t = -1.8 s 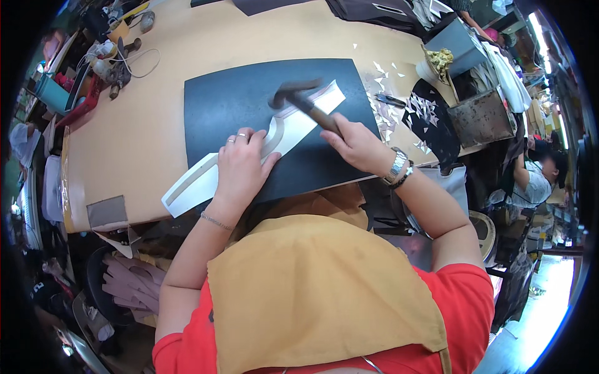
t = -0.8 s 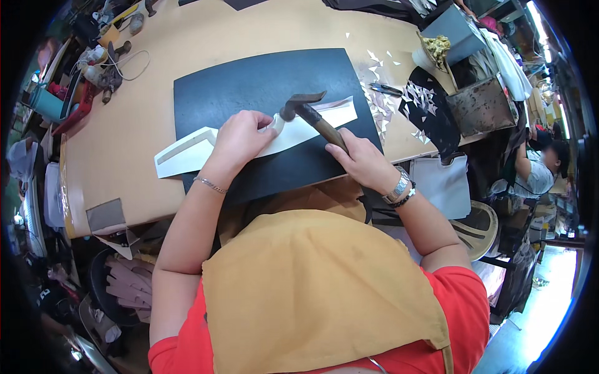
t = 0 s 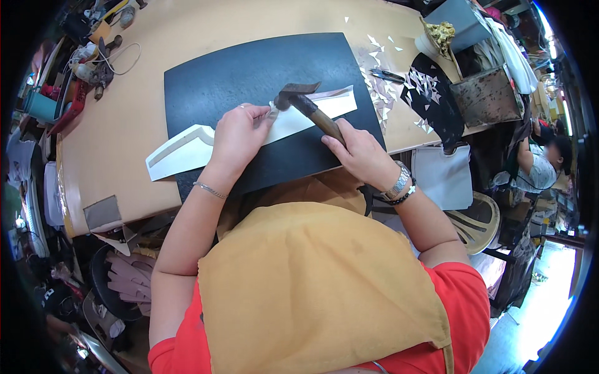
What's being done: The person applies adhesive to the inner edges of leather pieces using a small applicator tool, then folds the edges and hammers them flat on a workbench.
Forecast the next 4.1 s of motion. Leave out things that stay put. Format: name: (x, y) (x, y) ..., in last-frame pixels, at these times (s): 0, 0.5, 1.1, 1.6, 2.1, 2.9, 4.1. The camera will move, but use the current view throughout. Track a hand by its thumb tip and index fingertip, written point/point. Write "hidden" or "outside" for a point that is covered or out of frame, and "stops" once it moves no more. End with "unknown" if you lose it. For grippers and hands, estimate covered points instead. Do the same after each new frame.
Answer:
wooden-handled cobbler's hammer: (313, 111) (306, 105) (310, 107) (311, 105) (306, 114) (304, 118) (300, 107)
curved white leather piece: (271, 134) (279, 129) (268, 136) (266, 139) (260, 146) (252, 149) (264, 127)
left hand: (271, 118)/(266, 110) (270, 122)/(271, 112) (268, 118)/(267, 117) (263, 129)/(262, 122) (254, 137)/(257, 128) (253, 140)/(248, 130) (256, 134)/(251, 129)
right hand: (326, 139)/(340, 136) (321, 125)/(337, 119) (323, 128)/(338, 123) (322, 131)/(337, 124) (321, 136)/(337, 131) (320, 138)/(335, 132) (320, 134)/(334, 126)

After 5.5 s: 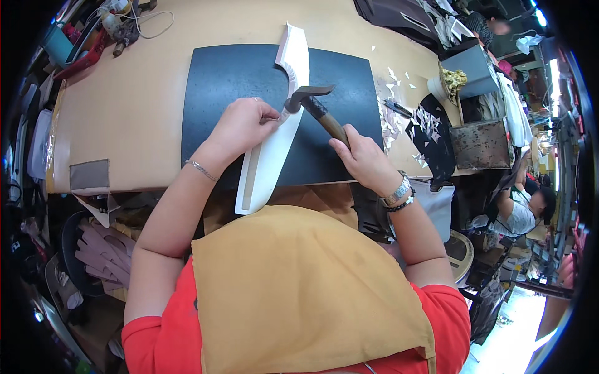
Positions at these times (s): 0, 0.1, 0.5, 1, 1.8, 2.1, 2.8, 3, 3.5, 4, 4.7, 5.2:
wooden-handled cobbler's hammer: (323, 116) (321, 114) (317, 124) (320, 125) (316, 131) (316, 131) (310, 130) (308, 124) (308, 114) (301, 119) (287, 98) (283, 111)
curved white leather piece: (292, 118) (292, 118) (289, 128) (290, 127) (289, 130) (289, 131) (288, 128) (288, 128) (280, 114) (299, 90) (293, 94) (294, 99)
left hand: (272, 123)/(273, 118) (272, 124)/(276, 119) (273, 125)/(273, 117) (268, 128)/(271, 122) (261, 128)/(259, 122) (258, 129)/(261, 122) (260, 145)/(255, 130) (262, 157)/(240, 126) (250, 136)/(244, 111) (253, 115)/(247, 104) (243, 123)/(246, 112) (231, 141)/(234, 128)
right hand: (332, 140)/(346, 139) (332, 139)/(346, 138) (331, 147)/(347, 142) (332, 150)/(346, 147) (326, 156)/(342, 153) (326, 157)/(342, 153) (322, 153)/(335, 150) (314, 151)/(329, 148) (316, 141)/(331, 140) (312, 143)/(327, 143) (298, 122)/(312, 120) (292, 138)/(306, 133)

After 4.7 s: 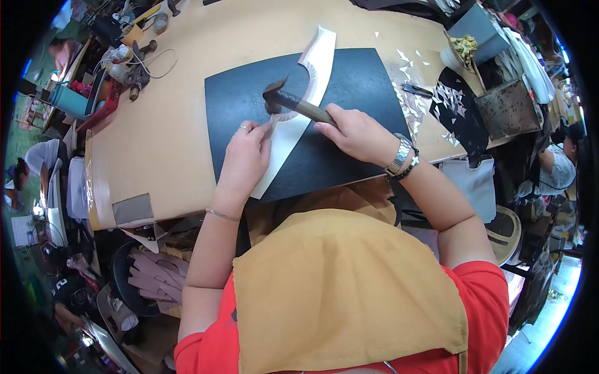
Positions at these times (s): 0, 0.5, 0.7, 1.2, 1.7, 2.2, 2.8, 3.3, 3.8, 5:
wooden-handled cobbler's hammer: (302, 108) (301, 121) (300, 130) (290, 145) (295, 147) (344, 101) (446, 102) (446, 102) (446, 102) (445, 89)
curved white leather piece: (310, 100) (311, 106) (312, 101) (303, 120) (301, 119) (301, 119) (301, 101) (312, 115) (309, 138) (307, 141)
left hand: (268, 139)/(268, 128) (260, 158)/(260, 145) (256, 166)/(257, 154) (250, 182)/(250, 172) (300, 362)/(322, 360) unknown
right hand: (318, 128)/(332, 123) (316, 145)/(329, 137) (315, 151)/(327, 143) (311, 165)/(323, 154) (318, 164)/(330, 153) (361, 122)/(370, 116) (411, 102)/(416, 94) (380, 90)/(378, 78) (368, 81)/(363, 76) (440, 96)/(446, 97)

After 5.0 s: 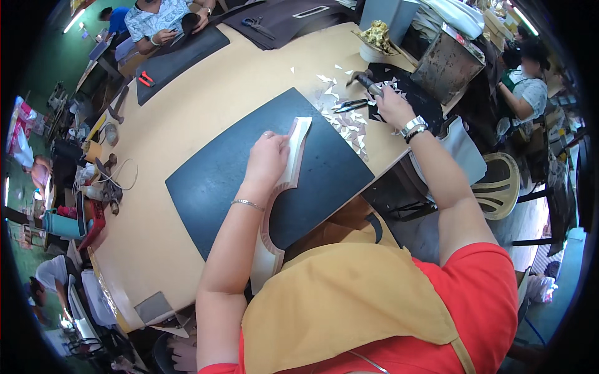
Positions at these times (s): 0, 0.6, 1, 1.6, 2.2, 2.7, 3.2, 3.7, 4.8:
wooden-handled cobbler's hammer: (373, 89) (311, 126) (305, 142) (295, 168) (288, 192) (285, 191) (293, 136) (293, 137) (286, 166)
curved white leather piece: (269, 203) (265, 215) (264, 225) (266, 224) (265, 222) (264, 225) (273, 160) (272, 165) (270, 175)
left hand: (286, 144)/(287, 136) (278, 159)/(281, 149) (272, 175)/(275, 164) (264, 197)/(266, 186) (260, 216)/(260, 206) (260, 220)/(259, 212) (268, 158)/(268, 152) (265, 170)/(266, 161) (262, 204)/(263, 190)
right hand: (374, 97)/(382, 93) (320, 140)/(333, 137) (316, 159)/(330, 152) (311, 182)/(324, 173) (304, 194)/(317, 184) (303, 200)/(317, 189) (305, 146)/(317, 140) (305, 149)/(318, 144) (301, 173)/(315, 165)

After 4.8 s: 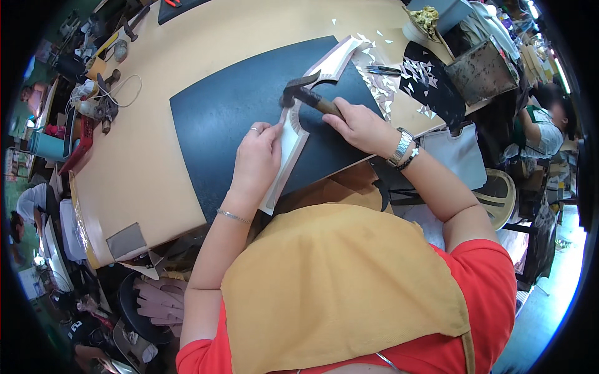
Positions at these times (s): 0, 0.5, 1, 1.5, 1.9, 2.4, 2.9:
wooden-handled cobbler's hammer: (318, 102) (316, 111) (314, 120) (308, 132) (306, 138) (299, 151) (294, 170)
left hand: (274, 141)/(279, 126) (270, 156)/(275, 139) (268, 171)/(271, 156) (265, 178)/(266, 167) (262, 184)/(264, 170) (258, 197)/(258, 186) (256, 202)/(253, 198)
right hand: (326, 118)/(341, 114) (323, 131)/(338, 125) (322, 142)/(337, 135) (319, 152)/(332, 144) (315, 157)/(329, 147) (311, 171)/(324, 161) (305, 188)/(320, 175)

